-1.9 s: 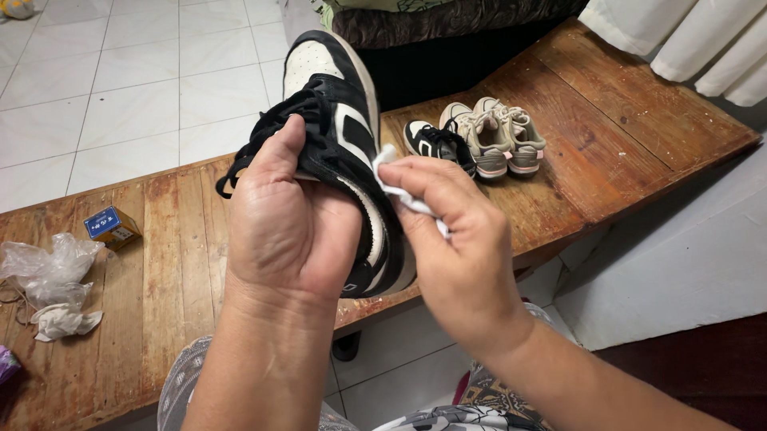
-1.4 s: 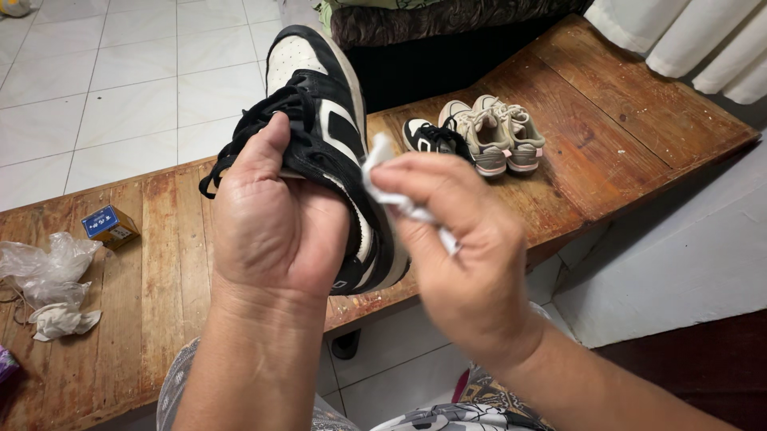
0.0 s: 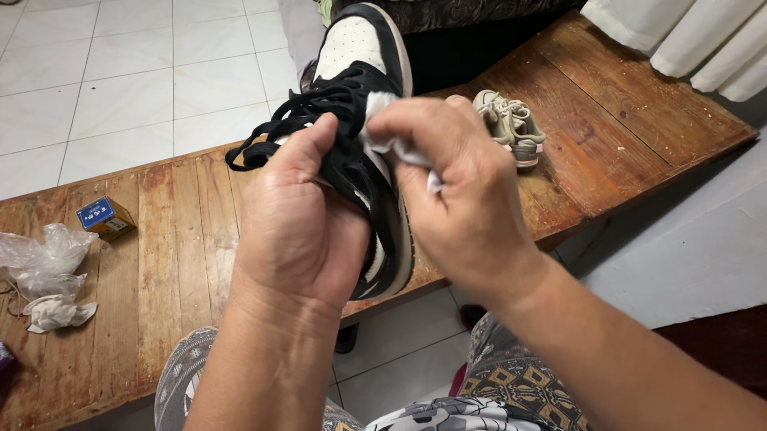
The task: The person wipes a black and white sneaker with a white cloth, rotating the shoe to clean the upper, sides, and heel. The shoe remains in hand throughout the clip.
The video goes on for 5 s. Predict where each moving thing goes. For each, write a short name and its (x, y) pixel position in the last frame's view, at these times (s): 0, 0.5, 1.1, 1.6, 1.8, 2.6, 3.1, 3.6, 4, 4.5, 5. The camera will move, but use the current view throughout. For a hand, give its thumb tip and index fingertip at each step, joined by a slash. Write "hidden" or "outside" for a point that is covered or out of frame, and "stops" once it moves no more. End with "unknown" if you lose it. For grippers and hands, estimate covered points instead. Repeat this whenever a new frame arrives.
black and white sneaker: (350, 146) (343, 150) (345, 149) (361, 152) (366, 155) (376, 162) (373, 164) (364, 162) (368, 160) (359, 137) (362, 139)
white wiping cloth: (393, 134) (409, 144) (427, 122) (433, 107) (467, 68) (471, 72) (457, 105) (438, 129) (431, 145) (402, 157) (404, 136)
left hand: (318, 117)/(339, 108) (359, 146)/(352, 123) (350, 155)/(352, 132) (366, 162)/(365, 137) (370, 171)/(370, 142) (372, 159)/(378, 147) (402, 201)/(400, 154) (365, 157)/(372, 136) (369, 148)/(371, 130) (341, 97)/(337, 87) (347, 95)/(344, 94)
right hand: (398, 151)/(382, 132) (403, 153)/(385, 121) (427, 138)/(408, 114) (429, 116)/(417, 107) (457, 78)/(441, 62) (458, 73)/(448, 65) (445, 118)/(442, 77) (428, 140)/(423, 111) (414, 152)/(408, 124) (386, 162)/(375, 136) (405, 155)/(378, 123)

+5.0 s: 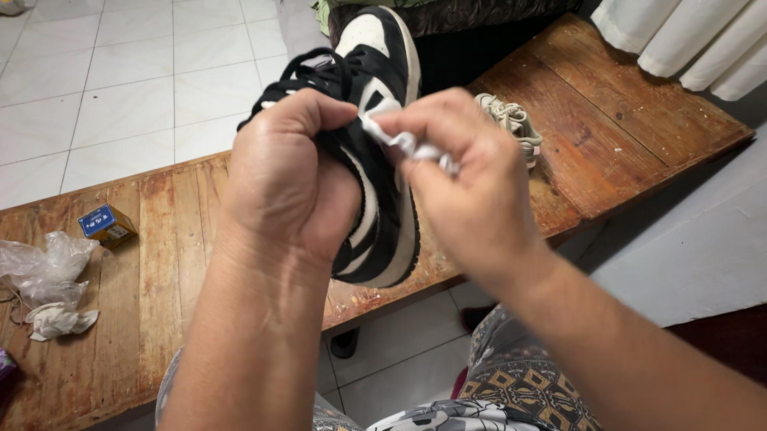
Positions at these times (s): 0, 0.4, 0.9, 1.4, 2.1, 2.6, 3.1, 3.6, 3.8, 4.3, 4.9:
black and white sneaker: (357, 138) (363, 151) (358, 150) (352, 145) (343, 154) (349, 153) (354, 154) (362, 162) stops
white wiping cloth: (398, 134) (396, 119) (411, 107) (410, 127) (386, 165) (401, 179) (414, 182) (404, 130) (393, 153) (390, 151) (396, 95)
left hand: (342, 95)/(339, 94) (355, 127)/(359, 113) (350, 127)/(361, 113) (333, 120)/(347, 101) (332, 130)/(336, 118) (341, 129)/(348, 115) (348, 130)/(355, 115) (354, 138)/(362, 124) (354, 133)/(358, 119) (356, 142)/(363, 120) (359, 146)/(368, 123)
right hand: (400, 153)/(372, 121) (406, 132)/(373, 108) (422, 133)/(397, 111) (409, 146)/(390, 120) (384, 180)/(363, 153) (402, 194)/(389, 171) (409, 183)/(397, 163) (418, 133)/(391, 120) (411, 160)/(388, 152) (408, 165)/(387, 145) (405, 122)/(392, 97)

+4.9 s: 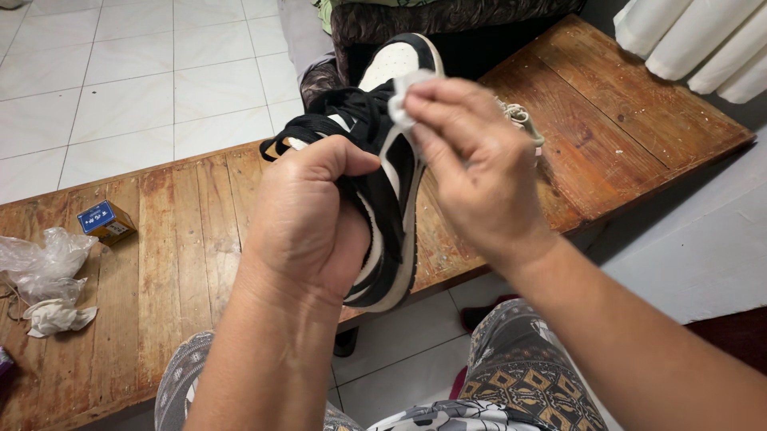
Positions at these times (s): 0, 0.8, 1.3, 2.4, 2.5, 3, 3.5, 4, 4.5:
white wiping cloth: (407, 98) (431, 158) (437, 126) (466, 81) (455, 101) (461, 63) (437, 86) (429, 77) (428, 80)
left hand: (369, 149)/(379, 127) (362, 148)/(369, 133) (353, 125)/(373, 119) (362, 124)/(387, 123) (362, 126)/(386, 125) (400, 148)/(414, 166) (403, 145)/(412, 176) (419, 157)/(421, 174) (437, 136)/(430, 164)
right hand: (416, 125)/(404, 101) (426, 132)/(418, 115) (441, 117)/(432, 108) (461, 71)/(454, 69) (449, 92)/(442, 87) (459, 83)/(449, 78) (446, 101)/(432, 102) (446, 97)/(427, 94) (444, 85)/(430, 88)

